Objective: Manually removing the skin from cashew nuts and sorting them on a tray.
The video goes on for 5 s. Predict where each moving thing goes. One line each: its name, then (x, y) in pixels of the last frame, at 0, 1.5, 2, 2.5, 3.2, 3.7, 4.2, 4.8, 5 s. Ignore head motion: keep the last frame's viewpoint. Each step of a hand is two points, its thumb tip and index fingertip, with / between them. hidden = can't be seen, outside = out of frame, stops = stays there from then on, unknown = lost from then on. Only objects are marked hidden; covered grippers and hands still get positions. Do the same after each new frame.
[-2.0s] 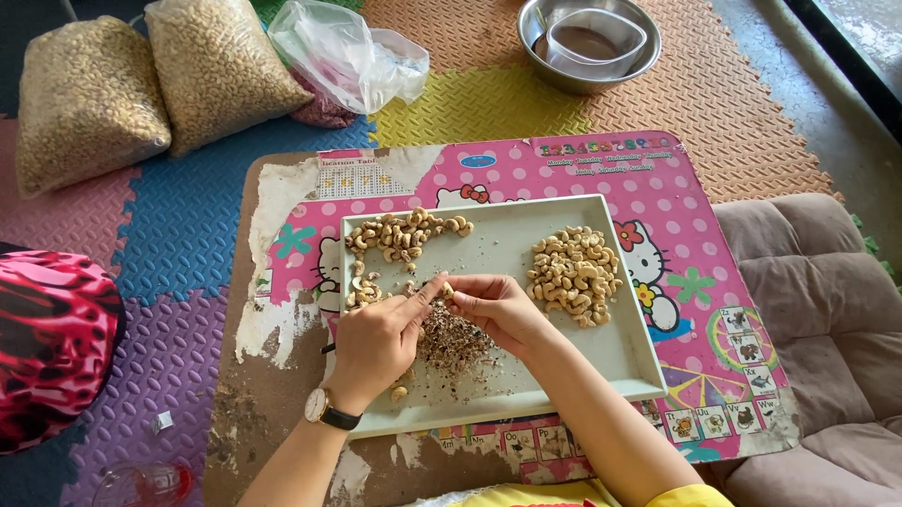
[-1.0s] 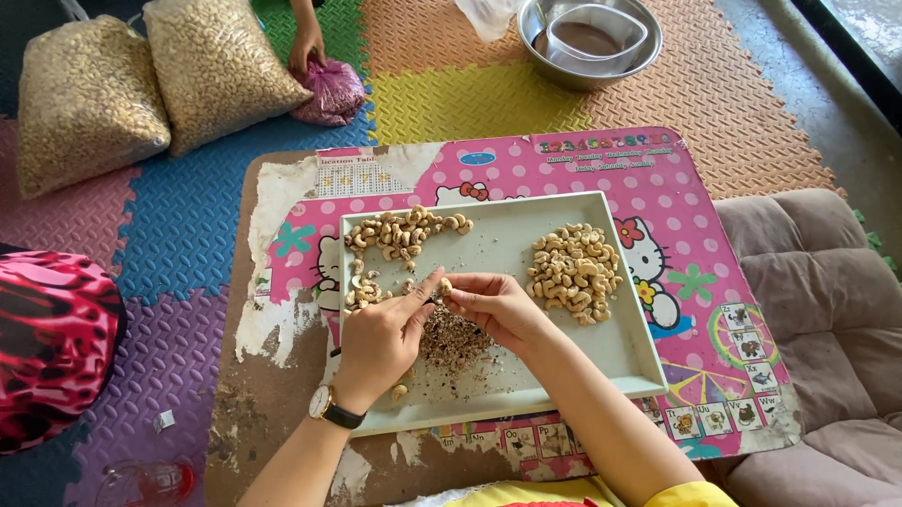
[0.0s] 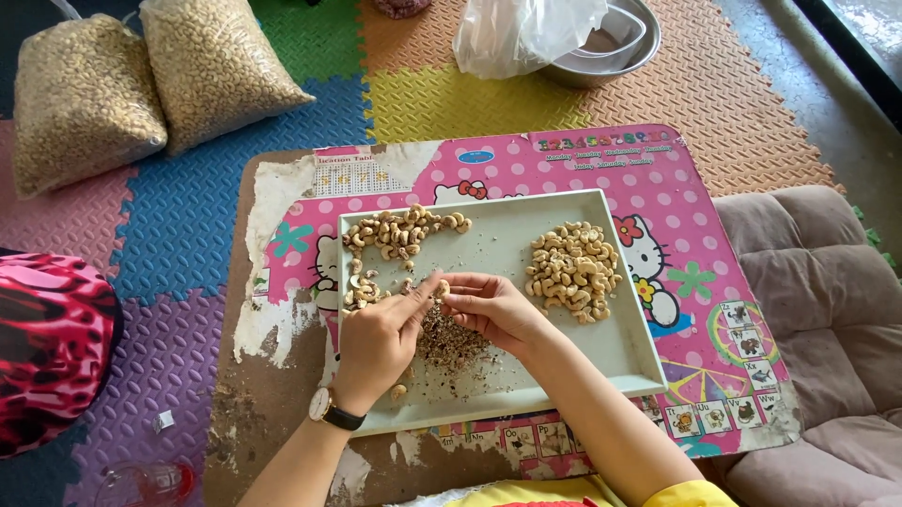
small black peeling knife: (428, 303) (421, 298) (407, 311) (360, 305) (384, 294) (400, 294) (380, 294) stops
left hand: (428, 300)/(443, 271) (427, 299)/(424, 293) (430, 303)/(432, 306) (389, 281)/(406, 289) (401, 294)/(401, 286) (409, 300)/(402, 289) (418, 305)/(415, 297) stops
right hand: (454, 298)/(444, 280) (456, 295)/(445, 282) (449, 302)/(442, 283) (440, 292)/(428, 285) (520, 270)/(520, 263) (429, 457)/(402, 401) (529, 441)/(495, 401) (432, 305)/(426, 287) (436, 299)/(427, 286)

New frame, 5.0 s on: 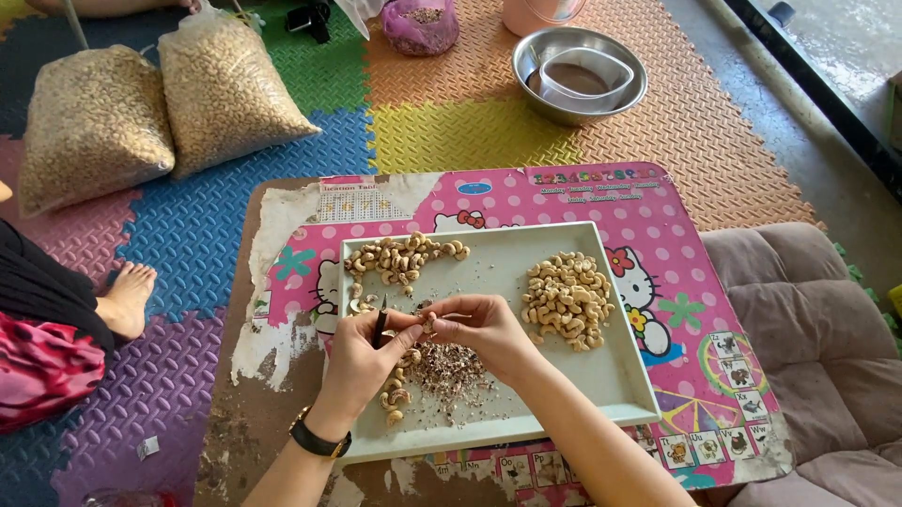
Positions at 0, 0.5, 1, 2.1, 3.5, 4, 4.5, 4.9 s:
small black peeling knife: (379, 324) (384, 326) (407, 341) (418, 350) (414, 340) (409, 334) (394, 332) (390, 327)
cashew nut: (428, 321) (423, 321) (425, 328) (432, 342) (427, 332) (425, 324) stops
left hand: (419, 334)/(422, 329) (421, 325)/(421, 329) (418, 336)/(428, 320) (430, 349)/(426, 351) (424, 345)/(425, 332) (426, 334)/(428, 327) (422, 331)/(428, 328) (418, 328)/(427, 329)
right hand: (436, 329)/(428, 315) (424, 343)/(423, 312) (436, 327)/(431, 314) (435, 337)/(429, 334) (435, 338)/(428, 323) (435, 331)/(432, 317) (440, 319)/(435, 314) (444, 317)/(435, 311)

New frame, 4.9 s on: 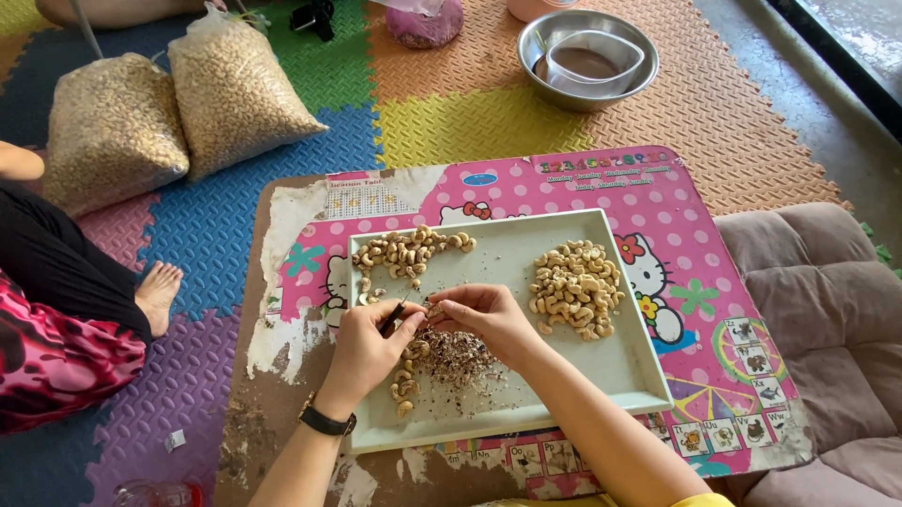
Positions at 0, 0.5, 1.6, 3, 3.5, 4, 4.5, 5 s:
small black peeling knife: (392, 317) (395, 321) (425, 315) stops
left hand: (420, 317)/(429, 318) (420, 313)/(425, 317) (428, 316)/(444, 283) stops

